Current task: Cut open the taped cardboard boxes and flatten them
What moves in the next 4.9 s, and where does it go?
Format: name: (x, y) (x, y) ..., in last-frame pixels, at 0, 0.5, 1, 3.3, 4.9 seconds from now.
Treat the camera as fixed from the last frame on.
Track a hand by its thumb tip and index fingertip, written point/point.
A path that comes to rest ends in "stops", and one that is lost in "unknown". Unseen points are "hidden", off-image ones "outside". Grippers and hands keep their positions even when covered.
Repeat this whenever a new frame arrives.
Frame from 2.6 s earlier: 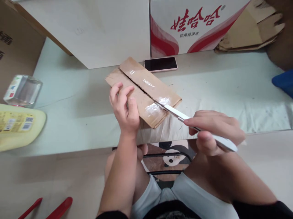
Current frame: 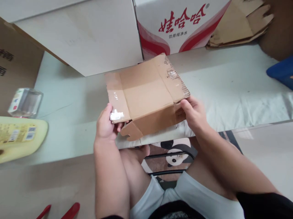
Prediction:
small brown cardboard box: (146, 96) (145, 113) (130, 85) (231, 17) (231, 17)
small brown cardboard box: hidden hidden hidden (37, 68) (81, 132)
right hand: (178, 99)/(175, 104) (188, 107)/(185, 114) (181, 96)/(181, 97) unknown

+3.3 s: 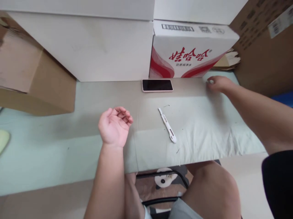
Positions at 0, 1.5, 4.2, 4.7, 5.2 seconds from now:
white utility knife: (168, 126) hidden (168, 124) (231, 143) (207, 179)
small brown cardboard box: (34, 76) (82, 171) hidden (146, 133) hidden
left hand: (109, 105)/(120, 112) outside/(44, 124) unknown

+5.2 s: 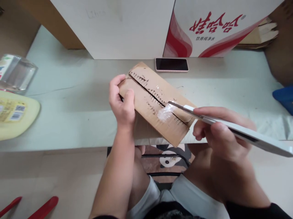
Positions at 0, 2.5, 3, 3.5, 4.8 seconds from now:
white utility knife: (231, 130) (192, 104) (185, 102) stops
small brown cardboard box: hidden (144, 110) (129, 118) (148, 108) (161, 92)
right hand: (209, 125)/(193, 115) (186, 108)/(189, 92) (186, 109)/(178, 106) (187, 131)/(177, 107) (207, 99)/(198, 111)

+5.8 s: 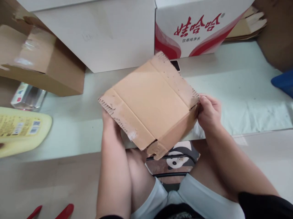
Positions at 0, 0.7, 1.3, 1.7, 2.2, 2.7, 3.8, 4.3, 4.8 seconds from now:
small brown cardboard box: (151, 105) (167, 85) outside (246, 27) stops
small brown cardboard box: (46, 63) (46, 63) (46, 63) (46, 63) (46, 63) (50, 67) (161, 109) (159, 108) (143, 91)
left hand: (110, 93)/(117, 100) (93, 95)/(108, 91) (102, 92)/(117, 92) (95, 92)/(111, 93) (62, 108)/(76, 108) (37, 119)/(62, 126) (60, 100)/(87, 96) (126, 95)/(115, 90) (113, 84)/(125, 89)
right hand: (199, 96)/(193, 103) (222, 104)/(220, 115) outside (218, 62)/(216, 66) (133, 79)/(130, 81) (43, 87)/(28, 78) (190, 122)/(193, 124) (193, 121)/(192, 99) (181, 112)/(178, 100)

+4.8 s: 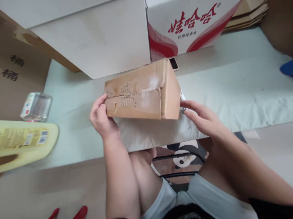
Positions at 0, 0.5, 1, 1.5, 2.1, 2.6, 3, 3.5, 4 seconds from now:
white utility knife: (182, 97) (182, 97) (182, 97) (182, 97) (179, 100) (205, 94) (218, 110) (249, 147) hidden
small brown cardboard box: (142, 92) (151, 77) (157, 89) (143, 105) (145, 104) (145, 105) (151, 102) stops
left hand: (109, 91)/(122, 94) (129, 101)/(148, 108) (135, 103)/(139, 112) (116, 103)/(109, 92) (115, 103)/(108, 92) (117, 101)/(110, 93) (138, 103)/(120, 95) (142, 104)/(125, 95) (138, 103)/(122, 94)
right hand: (182, 112)/(177, 99) (182, 126)/(182, 93) (188, 117)/(190, 94) (179, 132)/(169, 125) (185, 110)/(181, 101) (198, 102)/(201, 98) unknown

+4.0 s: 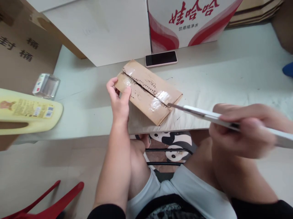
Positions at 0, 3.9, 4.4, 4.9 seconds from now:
small brown cardboard box: (149, 92) (134, 83) outside outside
left hand: (129, 88)/(117, 79) (97, 85)/(111, 83) (104, 84)/(113, 84) (103, 84)/(112, 83)

